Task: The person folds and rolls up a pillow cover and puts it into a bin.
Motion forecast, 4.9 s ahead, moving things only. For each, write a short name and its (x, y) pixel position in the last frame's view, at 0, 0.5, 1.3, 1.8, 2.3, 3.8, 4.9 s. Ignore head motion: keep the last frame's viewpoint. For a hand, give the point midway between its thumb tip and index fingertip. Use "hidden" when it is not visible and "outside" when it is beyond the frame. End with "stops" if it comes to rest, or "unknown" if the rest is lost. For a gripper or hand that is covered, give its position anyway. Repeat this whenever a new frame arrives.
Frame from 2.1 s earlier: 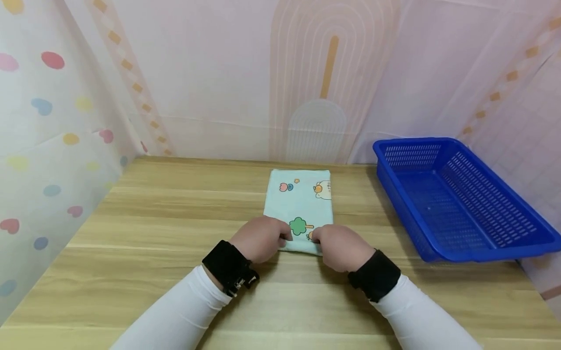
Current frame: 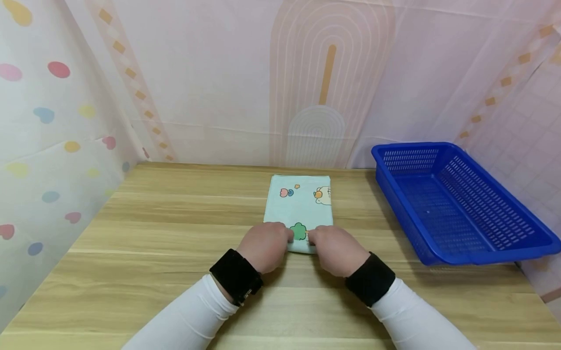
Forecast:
left hand: (269, 246) (274, 239) (273, 234) (273, 243) (274, 241) (274, 230) (271, 233)
right hand: (304, 249) (301, 244) (303, 238) (300, 241) (298, 242) (297, 234) (296, 234)

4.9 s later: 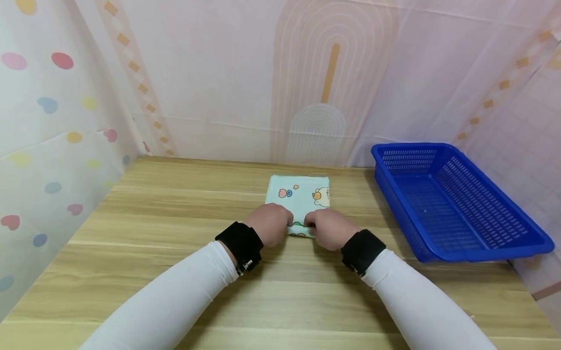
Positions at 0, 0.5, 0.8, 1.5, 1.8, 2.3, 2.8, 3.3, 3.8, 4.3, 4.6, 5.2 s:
left hand: (270, 229) (274, 222) (275, 221) (273, 223) (272, 226) (273, 223) (272, 222) (273, 218) (275, 214) (271, 219) stops
right hand: (295, 230) (296, 225) (298, 224) (296, 225) (296, 231) (299, 230) (297, 230) (296, 220) (300, 218) (296, 219) (295, 227) (295, 226)

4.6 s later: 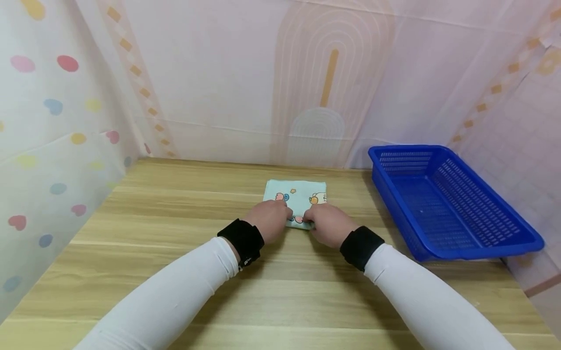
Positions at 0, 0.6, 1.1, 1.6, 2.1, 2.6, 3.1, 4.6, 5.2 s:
left hand: (269, 221) (272, 220) (272, 219) (273, 215) (270, 212) (272, 213) (270, 214) (268, 214) (272, 210)
right hand: (294, 227) (294, 225) (294, 222) (293, 220) (294, 216) (297, 216) (296, 220) (292, 217) (295, 215)

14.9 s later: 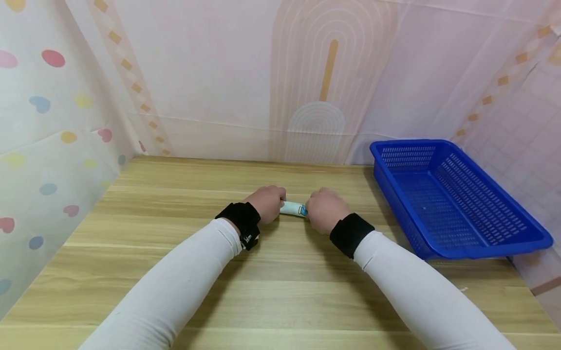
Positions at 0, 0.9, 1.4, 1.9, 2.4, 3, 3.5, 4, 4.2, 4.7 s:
right hand: (299, 215) (297, 215) (297, 212) (297, 208) (298, 206) (297, 209) (298, 210) (294, 211) (292, 212) (284, 213)

